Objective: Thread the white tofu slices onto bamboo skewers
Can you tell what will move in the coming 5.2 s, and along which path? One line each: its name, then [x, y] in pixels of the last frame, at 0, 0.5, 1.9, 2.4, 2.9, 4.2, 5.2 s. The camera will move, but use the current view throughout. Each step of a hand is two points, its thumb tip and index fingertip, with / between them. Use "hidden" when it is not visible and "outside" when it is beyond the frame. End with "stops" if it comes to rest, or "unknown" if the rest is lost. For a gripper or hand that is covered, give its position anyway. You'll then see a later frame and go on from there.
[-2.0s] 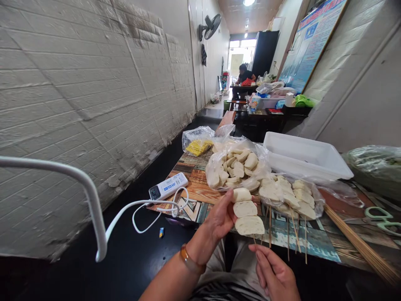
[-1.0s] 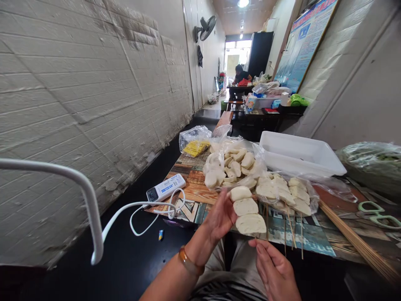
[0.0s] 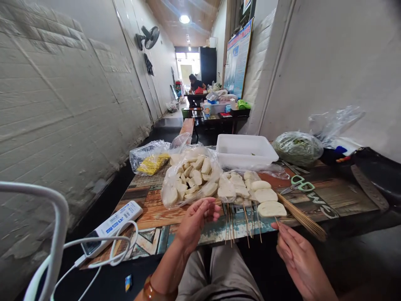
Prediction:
skewer of three tofu slices: [266, 197] [247, 185] hidden hidden hidden hidden hidden
bundle of bamboo skewers: [302, 217] [302, 217] [283, 204] [296, 204] [314, 203] [288, 211] [285, 206]
left hand: [211, 201]/[216, 200] [235, 204]/[234, 190] [196, 206]/[198, 205] [200, 223]/[204, 222] [204, 221]/[207, 220] [247, 253]/[245, 257] [221, 272]/[212, 283]
right hand: [277, 226]/[273, 227] [255, 198]/[250, 200] [288, 215]/[289, 213] unknown

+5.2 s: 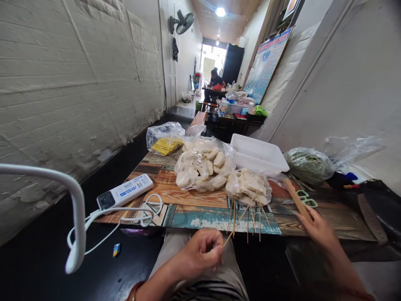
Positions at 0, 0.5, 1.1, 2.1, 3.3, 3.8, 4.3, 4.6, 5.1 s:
pair of bamboo skewers: [231, 236] [228, 228] [219, 242] [214, 233] [225, 217] [232, 242] [235, 246] [223, 229] [219, 229]
white tofu slice: hidden hidden hidden hidden [210, 191] [217, 217] [214, 217] [210, 208] [211, 208]
left hand: [227, 251]/[216, 258] [223, 245]/[215, 251] [210, 239]/[205, 246] [198, 183]/[200, 179] [203, 197]/[207, 189] [215, 220]/[215, 214] [215, 215]/[212, 212] [209, 203]/[213, 205] [212, 204]/[215, 204]

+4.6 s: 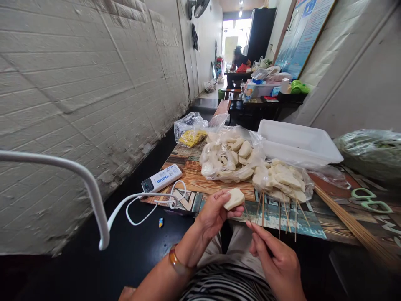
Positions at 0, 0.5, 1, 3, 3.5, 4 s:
pair of bamboo skewers: [249, 222] [245, 221] [244, 220] [255, 239] [257, 243] [259, 248]
white tofu slice: [234, 199] [236, 200] [233, 199] [248, 222] [251, 228] [254, 232]
left hand: [234, 194]/[238, 196] [236, 195]/[240, 196] [234, 194]/[237, 195] [250, 221]/[254, 219] [254, 227]/[260, 225] [257, 232]/[262, 231]
right hand: [253, 236]/[247, 223] [250, 241]/[245, 224] [250, 242]/[244, 223] [254, 245]/[248, 243] unknown

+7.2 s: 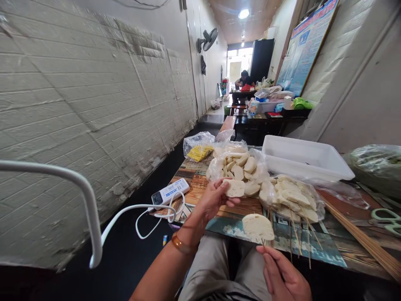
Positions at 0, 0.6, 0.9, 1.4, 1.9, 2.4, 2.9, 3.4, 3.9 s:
white tofu slice: [234, 188] [242, 204] [241, 203] [241, 203] [242, 204] [242, 205] [245, 209] stops
left hand: [230, 182]/[234, 182] [241, 210]/[240, 191] [242, 213]/[240, 189] [242, 206]/[239, 189] [245, 208]/[241, 190] [245, 210]/[240, 190] [248, 216]/[244, 192] [248, 214]/[242, 192] [246, 207]/[252, 205]

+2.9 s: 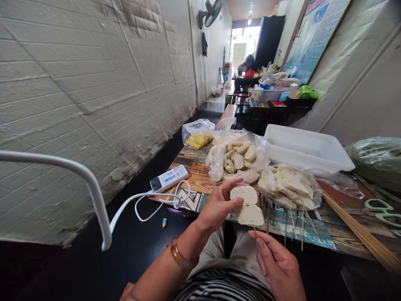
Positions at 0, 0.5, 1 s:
left hand: [247, 202]/[244, 179] [247, 200]/[242, 179] [246, 193]/[252, 192]

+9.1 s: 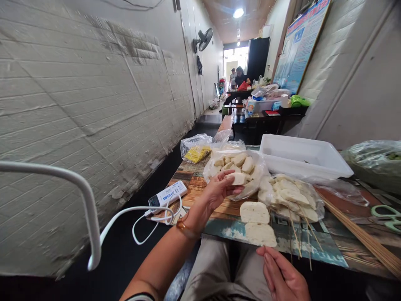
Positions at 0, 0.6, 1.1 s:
white tofu slice: [236, 178] [239, 198] [236, 199]
left hand: [237, 177]/[236, 173] [237, 198]/[239, 188] [234, 196]/[235, 188]

